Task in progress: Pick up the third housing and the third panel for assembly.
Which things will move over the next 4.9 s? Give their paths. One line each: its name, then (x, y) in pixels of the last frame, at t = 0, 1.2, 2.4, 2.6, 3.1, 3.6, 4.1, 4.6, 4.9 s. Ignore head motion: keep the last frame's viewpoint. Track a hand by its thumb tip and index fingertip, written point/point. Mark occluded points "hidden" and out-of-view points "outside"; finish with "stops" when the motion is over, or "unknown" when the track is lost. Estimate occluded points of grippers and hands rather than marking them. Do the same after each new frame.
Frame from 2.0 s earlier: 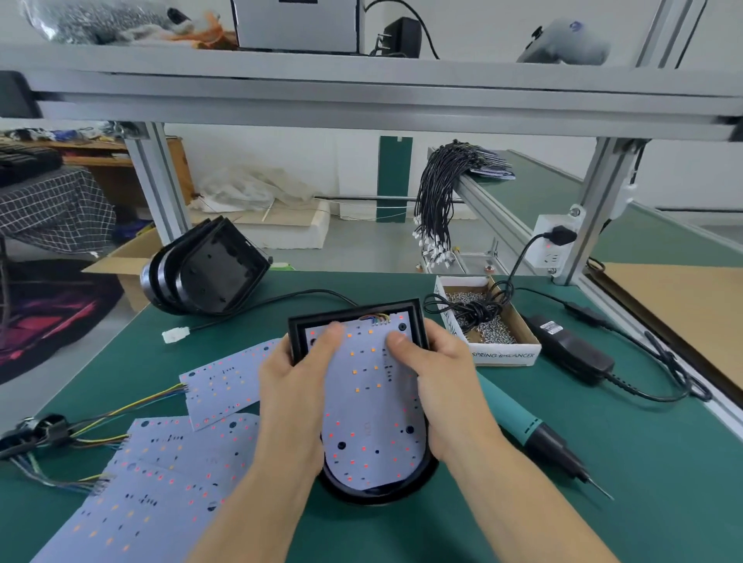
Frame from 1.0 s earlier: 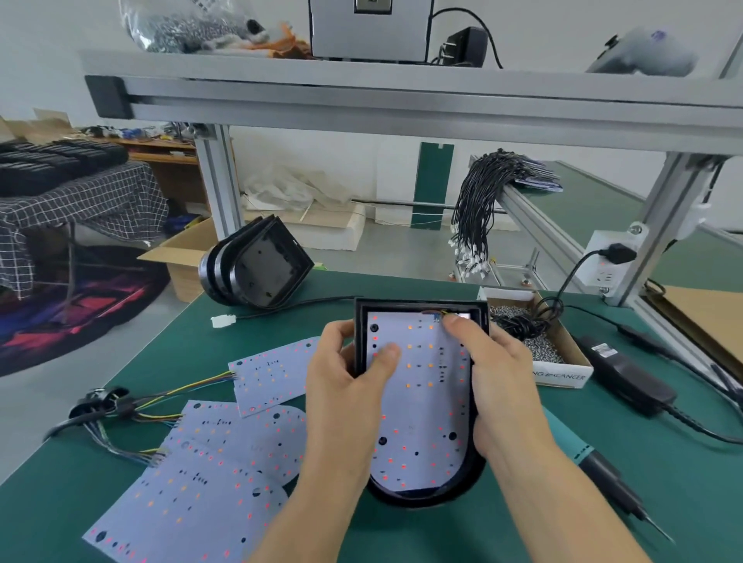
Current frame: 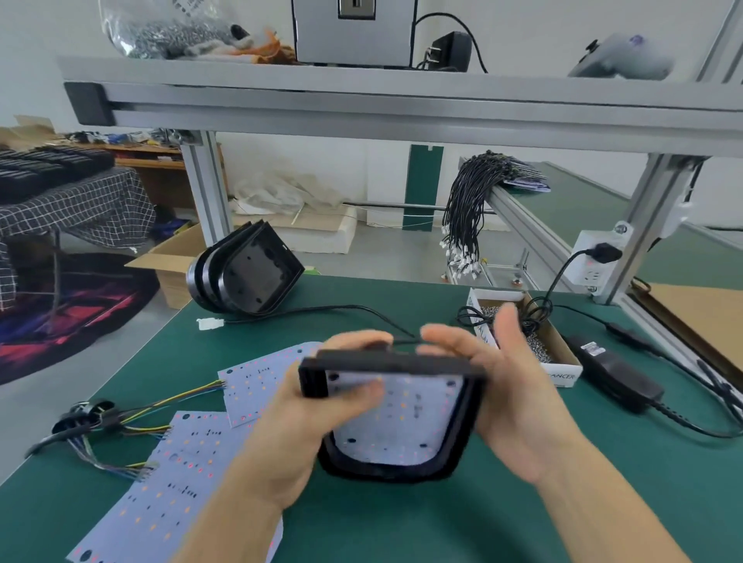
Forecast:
black plastic lamp housing: (392, 413) (410, 424) (413, 428) (418, 436) (423, 432) (417, 426) (415, 407) (406, 421) (403, 426)
white LED panel with cable: (392, 416) (410, 422) (420, 437) (424, 444) (428, 434) (418, 430) (415, 410) (411, 432) (408, 442)
left hand: (387, 398)/(390, 345) (402, 363)/(412, 341) (407, 396)/(415, 359) (410, 388)/(416, 359) (418, 375)/(426, 347) (406, 387)/(416, 354) (410, 366)/(407, 299) (410, 396)/(417, 342) (400, 403)/(416, 339)
right hand: (476, 307)/(410, 349) (415, 315)/(415, 335) (406, 310)/(409, 314) (408, 312)/(412, 313) (399, 309)/(404, 310) (410, 292)/(411, 297) (415, 274)/(417, 276) (410, 295)/(412, 298) (430, 288)/(414, 301)

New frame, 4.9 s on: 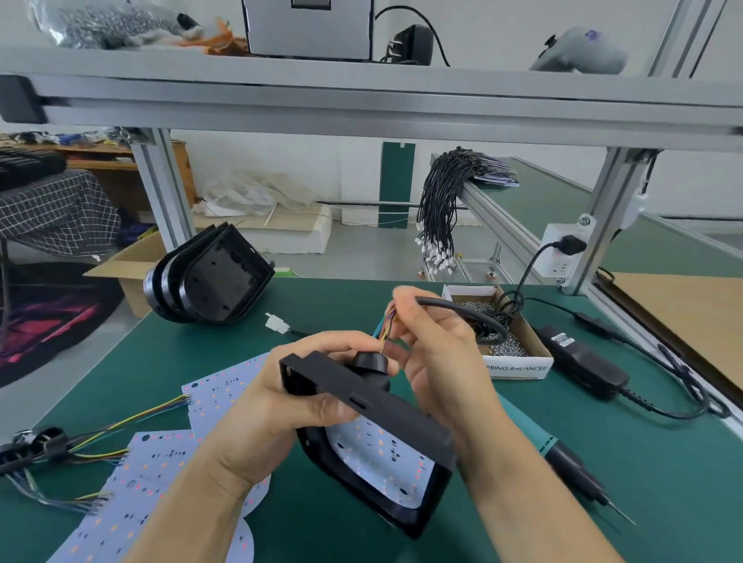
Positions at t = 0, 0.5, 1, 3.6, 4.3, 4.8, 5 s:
black plastic lamp housing: (371, 438) (365, 441) (367, 445) (305, 453) (356, 420) (368, 388) (369, 398)
white LED panel with cable: (378, 453) (374, 458) (377, 464) hidden (362, 420) (366, 402) (368, 410)
left hand: (368, 414)/(383, 344) (355, 421)/(342, 395) (359, 433)/(345, 409) (299, 402)/(319, 346) (347, 371)/(327, 331) (365, 365)/(339, 336) (366, 373)/(337, 344)
right hand: (398, 289)/(381, 303) (378, 359)/(361, 362) (383, 376)/(360, 379) (330, 341)/(332, 375) (352, 331)/(327, 365) (365, 388)/(357, 333) (365, 392)/(353, 347)

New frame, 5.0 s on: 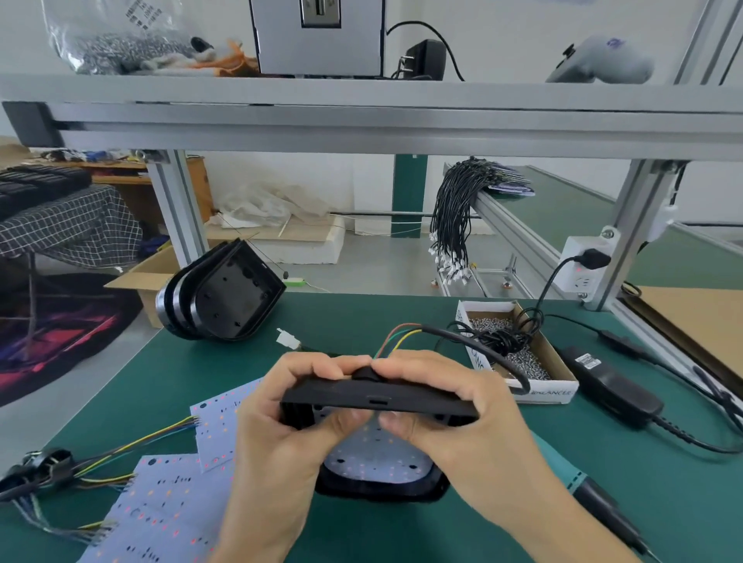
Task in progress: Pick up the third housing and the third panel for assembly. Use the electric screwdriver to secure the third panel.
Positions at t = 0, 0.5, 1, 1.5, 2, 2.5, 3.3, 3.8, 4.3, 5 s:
black plastic lamp housing: (380, 434) (374, 433) (379, 428) (383, 440) (397, 455) (385, 478) (406, 488) (429, 476) stops
white LED panel with cable: (378, 448) (374, 445) (378, 444) (388, 450) (398, 464) (385, 482) (405, 490) (430, 480) stops
teal electric screwdriver: (560, 467) (560, 467) (560, 467) (560, 467) (560, 467) (560, 467) (560, 467) (564, 436) (666, 348) outside
left hand: (377, 409)/(345, 376) (373, 408)/(340, 374) (382, 399)/(382, 362) (391, 422)/(380, 370) (400, 426)/(400, 379) (371, 403)/(368, 410) (380, 432)/(391, 358) (412, 399)/(401, 344) (420, 363)/(427, 351) (508, 374)/(497, 382)
right hand: (376, 426)/(362, 379) (369, 408)/(358, 368) (379, 407)/(357, 362) (413, 338)/(381, 371) (350, 323)/(360, 353) (412, 408)/(404, 362) (436, 328)/(426, 311) (501, 445)/(518, 423) (565, 414)/(558, 388) (652, 312)/(695, 306)

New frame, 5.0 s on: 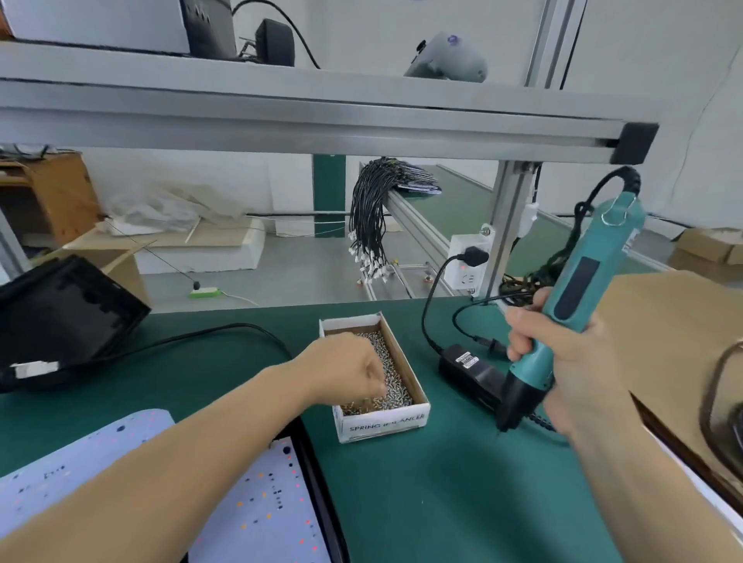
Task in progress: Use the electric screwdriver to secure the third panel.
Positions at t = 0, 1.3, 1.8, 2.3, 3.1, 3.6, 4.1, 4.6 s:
teal electric screwdriver: (571, 302) (505, 297) (305, 280) hidden hidden hidden hidden hidden
small silver screw: hidden (331, 342) (197, 405) hidden hidden hidden hidden hidden
left hand: (387, 386)/(378, 396) (328, 341)/(337, 330) (194, 412)/(220, 382) unknown
right hand: (501, 314)/(533, 306) (586, 264)/(481, 283) (508, 219)/(373, 248) unknown

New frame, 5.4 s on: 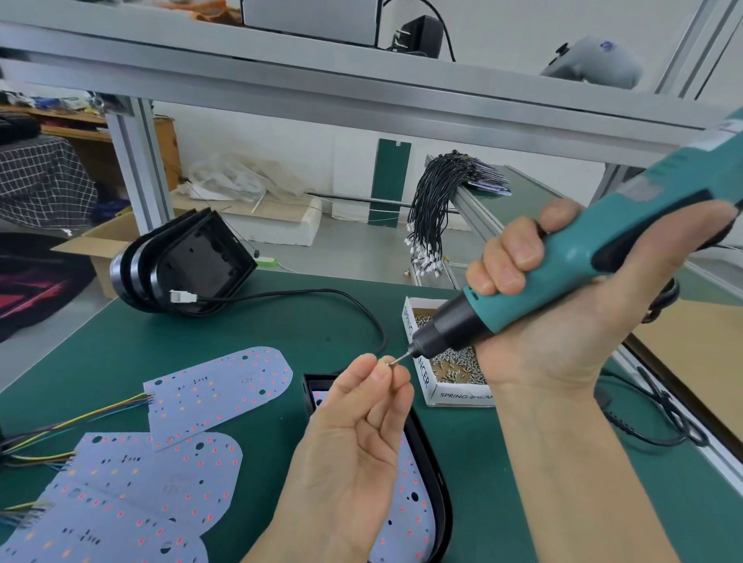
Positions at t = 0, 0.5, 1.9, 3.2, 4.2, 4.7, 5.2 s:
black plastic lamp housing: (404, 476) (404, 476) (404, 476) (404, 476) (377, 475) (377, 475) (382, 465)
white LED panel with cable: (406, 488) (406, 488) (406, 488) (406, 488) (376, 476) (376, 477) (381, 469)
teal electric screwdriver: hidden hidden hidden hidden (487, 312) (482, 304) (611, 298)

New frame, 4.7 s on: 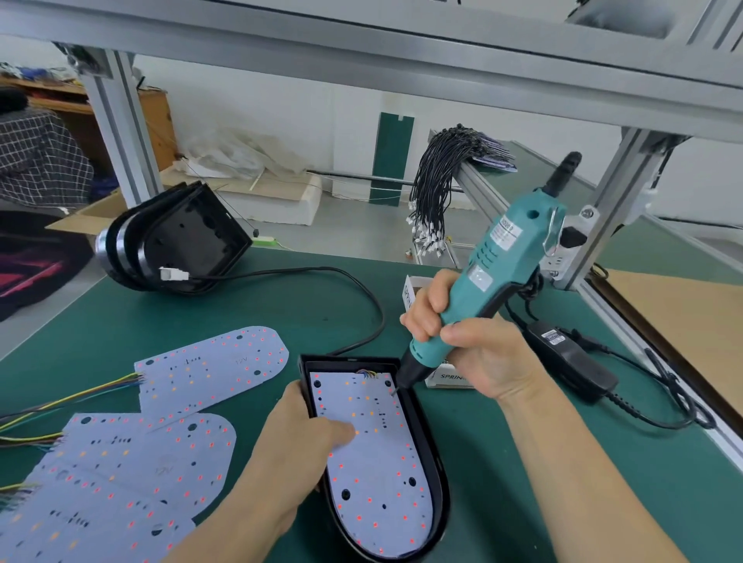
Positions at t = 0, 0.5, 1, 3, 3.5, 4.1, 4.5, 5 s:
teal electric screwdriver: (488, 281) (628, 275) (664, 281) (591, 274) (570, 288) (551, 299) (466, 292) (439, 283)
small silver screw: hidden hidden hidden (366, 410) (371, 383) (369, 384) (329, 390) (326, 391)
left hand: (355, 437)/(348, 405) (356, 362)/(307, 304) (457, 337)/(457, 343) (371, 431)/(369, 421) (366, 404)/(379, 387) (327, 381)/(303, 372) (341, 440)/(346, 417) (341, 439)/(342, 418)
right hand: (441, 335)/(442, 311) (608, 240)/(598, 261) (690, 248)/(624, 268) (677, 232)/(556, 286) unknown

